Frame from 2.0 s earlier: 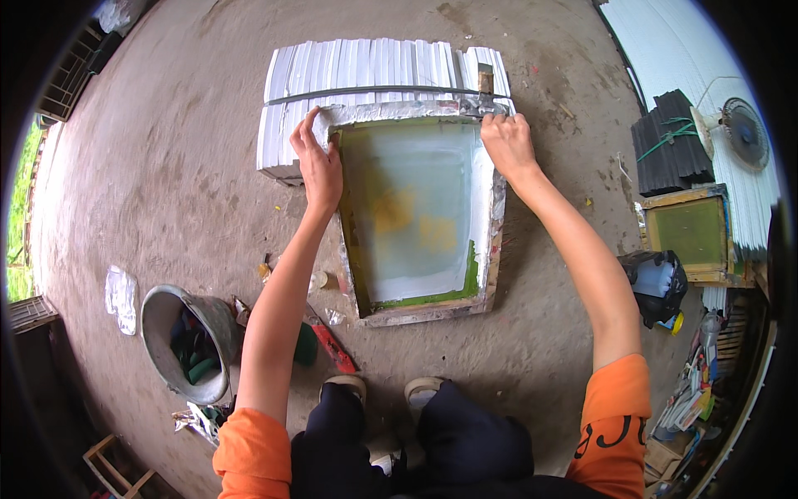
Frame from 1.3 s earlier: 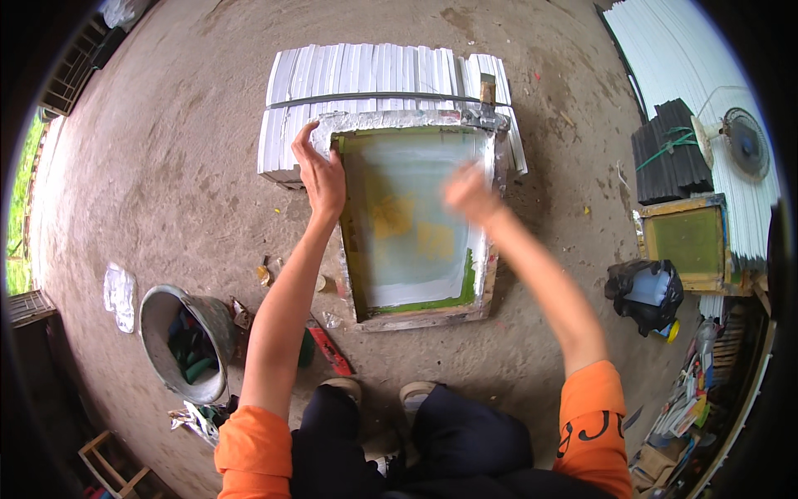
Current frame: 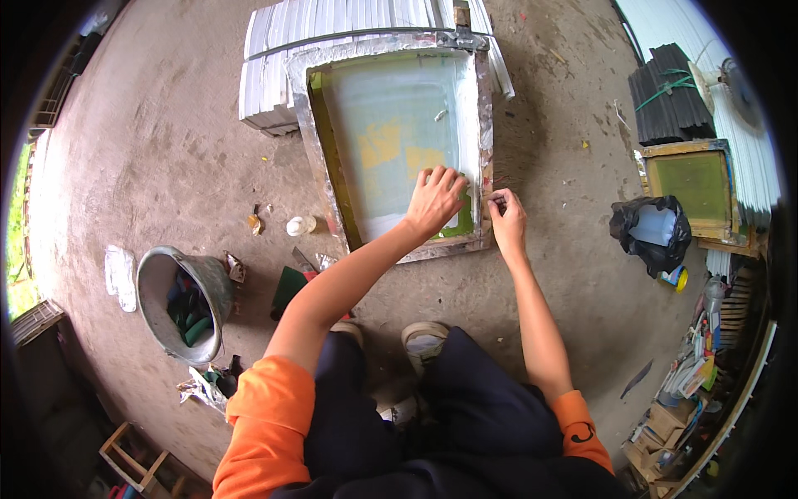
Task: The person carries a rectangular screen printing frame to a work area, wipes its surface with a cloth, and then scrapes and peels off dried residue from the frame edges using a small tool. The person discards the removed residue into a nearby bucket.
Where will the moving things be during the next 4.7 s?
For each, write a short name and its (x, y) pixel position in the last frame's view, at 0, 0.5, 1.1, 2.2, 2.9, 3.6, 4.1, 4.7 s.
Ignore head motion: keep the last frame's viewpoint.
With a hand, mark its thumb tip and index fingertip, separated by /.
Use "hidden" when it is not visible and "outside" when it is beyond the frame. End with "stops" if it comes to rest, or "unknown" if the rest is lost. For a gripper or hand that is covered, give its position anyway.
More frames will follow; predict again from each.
long white paint-covered tape strip: (469, 119) (469, 119) (469, 119) (469, 119) (469, 119) (469, 119) (467, 135) (468, 137)
left hand: (460, 200)/(463, 182) (450, 169)/(444, 155) (446, 234)/(445, 230) (460, 228)/(455, 224) (440, 230)/(437, 203) (435, 231)/(433, 196) unknown
right hand: (491, 203)/(494, 197) (491, 203)/(495, 200) (486, 221)/(493, 210) (475, 234)/(488, 213) (465, 229)/(462, 222) (471, 222)/(472, 218) (479, 208)/(481, 205) (487, 215)/(489, 211)

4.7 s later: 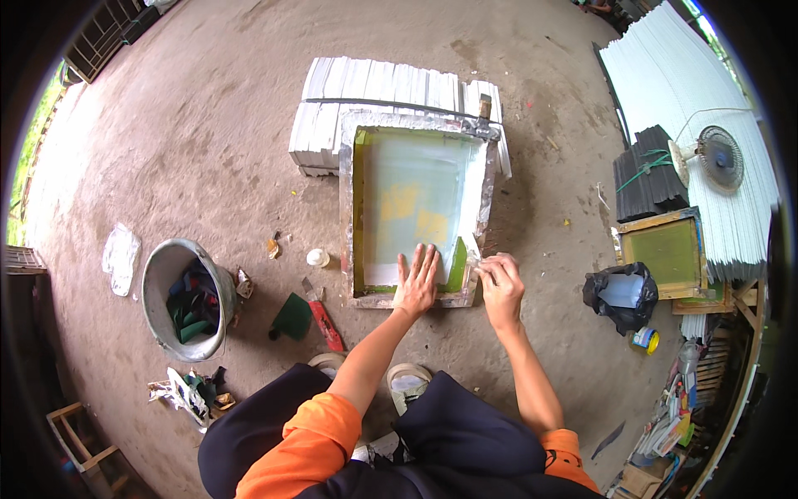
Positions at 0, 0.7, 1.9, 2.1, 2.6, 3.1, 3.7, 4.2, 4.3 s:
long white paint-covered tape strip: (474, 206) (469, 212) (466, 210) (470, 212) (420, 239) (483, 222) (485, 211) (485, 182) (485, 181)
left hand: (432, 285)/(436, 252) (406, 227)/(409, 211) (408, 136)/(394, 119) (409, 135)/(395, 116) (409, 139)/(396, 119) (396, 145)/(398, 120) (392, 145)/(397, 121) (390, 138)/(395, 121) (391, 137)/(396, 121)
right hand: (480, 270)/(483, 267) (507, 242)/(514, 239) (468, 247)/(460, 259) (474, 244)/(464, 256) (440, 281)/(436, 287) (468, 218)/(461, 225) (469, 186)/(456, 196) (483, 178)/(473, 190) (484, 180)/(475, 192)

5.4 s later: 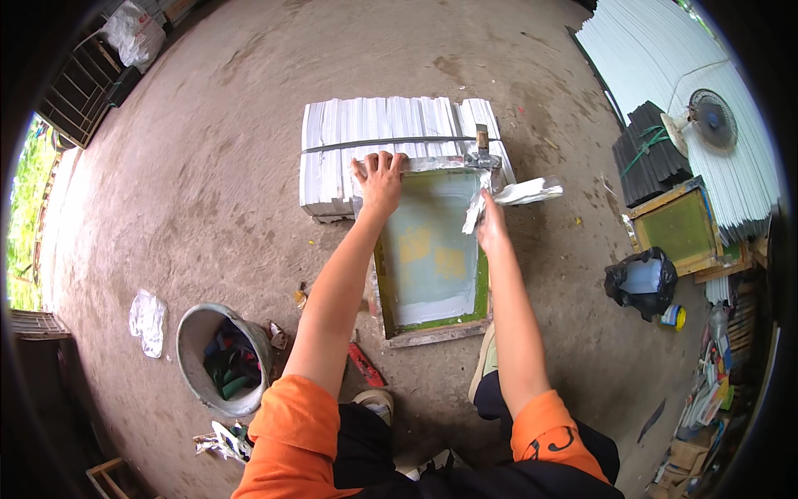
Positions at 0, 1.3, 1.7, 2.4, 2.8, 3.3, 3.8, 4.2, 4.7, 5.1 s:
long white paint-covered tape strip: (496, 197) (496, 182) (474, 201) (480, 250) (433, 179) (405, 176) (401, 189) (401, 204) (403, 212) (401, 215)
left hand: (395, 175)/(396, 157) (410, 174)/(396, 159) (411, 172)/(397, 156) (386, 173)/(381, 155) (360, 184)/(341, 161) (364, 183)/(350, 162) (364, 184)/(357, 164) stops
right hand: (481, 189)/(474, 194) (481, 184)/(477, 190) (462, 208)/(454, 217) (488, 262)/(488, 261) (444, 189)/(460, 176) (416, 186)/(423, 195) (406, 204)/(410, 212) (402, 220)/(404, 231) (403, 228)/(404, 241) (402, 230)/(398, 246)

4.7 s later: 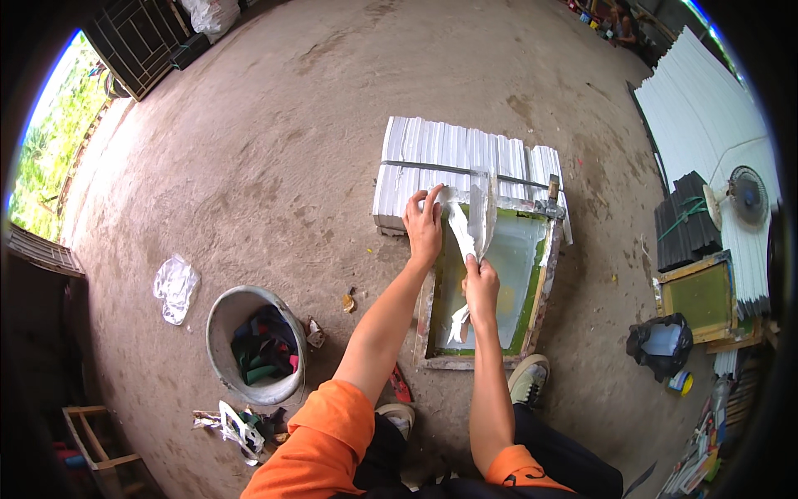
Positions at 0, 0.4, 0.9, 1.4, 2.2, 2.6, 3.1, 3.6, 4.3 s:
long white paint-covered tape strip: (471, 242) (472, 244) (499, 265) (448, 196) (459, 202) (454, 202) (488, 276) (510, 234) (643, 253)
left hand: (437, 207)/(439, 187) (437, 208)/(440, 188) (437, 208)/(439, 188) (430, 200)/(427, 187) (435, 191)/(434, 189) (435, 185)/(433, 185) (427, 200)/(424, 198) (444, 209)/(435, 187) (611, 299)/(584, 290)
right hand: (469, 257)/(466, 269) (470, 259)/(462, 273) (520, 270)/(513, 267) (444, 199)/(465, 210) (442, 209)/(452, 218) (442, 205)/(446, 220) (485, 281)/(484, 295) (495, 247)/(496, 253) (656, 271)/(637, 239)

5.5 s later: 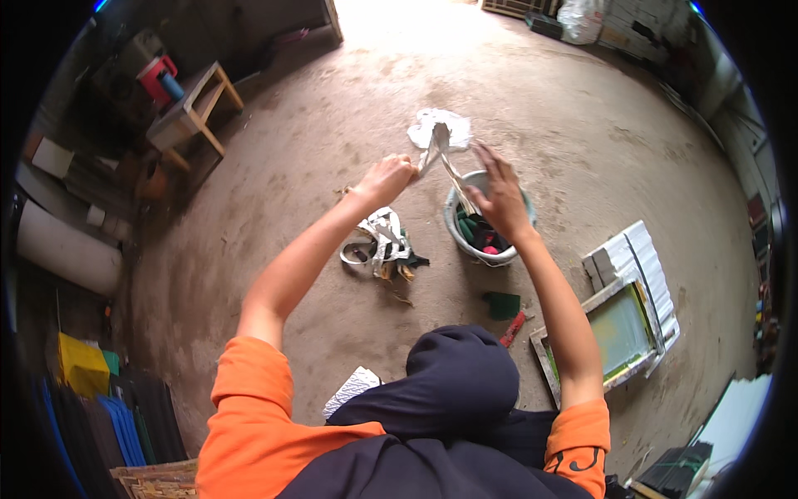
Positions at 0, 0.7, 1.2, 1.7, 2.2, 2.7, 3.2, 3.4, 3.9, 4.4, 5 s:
long white paint-covered tape strip: (434, 150) (392, 229) (413, 249) stops
thin grey tape remnant: hidden hidden hidden (659, 319) (659, 319) (655, 300) (665, 335) (675, 355) (658, 341) stops
left hand: (415, 181)/(416, 181) (394, 229)/(388, 227) (427, 185)/(426, 181) (596, 311)/(599, 304) (629, 288)/(638, 273) (629, 292)/(642, 281) (628, 301)/(647, 296) (627, 301)/(645, 295) (637, 315)/(650, 299) (645, 332)/(649, 318) (646, 332)/(649, 319)
right hand: (478, 191)/(481, 154) (415, 245)/(404, 223) (483, 220)/(476, 207) (607, 365)/(610, 362) (635, 299)/(647, 292) (649, 301)/(650, 299) (680, 342)/(677, 341) (685, 360)/(682, 359) (647, 339)/(649, 351) (648, 343)/(641, 349) (653, 343)/(646, 347)

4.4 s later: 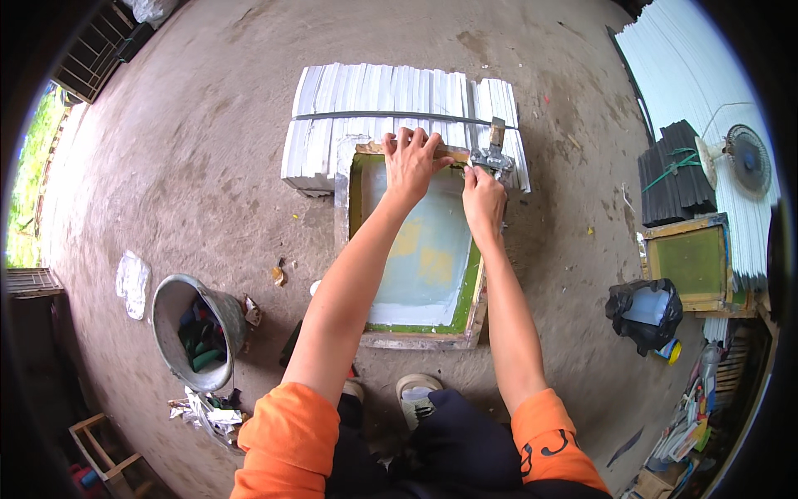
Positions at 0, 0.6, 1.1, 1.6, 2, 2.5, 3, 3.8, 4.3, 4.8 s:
thin grey tape remnant: (474, 165) (480, 153) (477, 152) (507, 204) (510, 194) (449, 251) hidden hidden hidden hidden
left hand: (450, 159)/(435, 139) (451, 156)/(436, 138) (466, 128)/(449, 149) (453, 114)/(436, 137) (455, 118)/(447, 116) (439, 237)/(440, 228) (333, 338)/(331, 306) (380, 212)/(377, 185) (359, 165)/(354, 139) (357, 167)/(355, 144)
right hand: (469, 166)/(472, 178) (476, 156)/(475, 166) (470, 159)/(472, 161) (503, 215)/(503, 223) (505, 198)/(508, 196) (457, 247)/(466, 216) (438, 284)/(428, 252) (487, 189)/(496, 173) (487, 168)/(489, 163) (488, 177)/(490, 177)

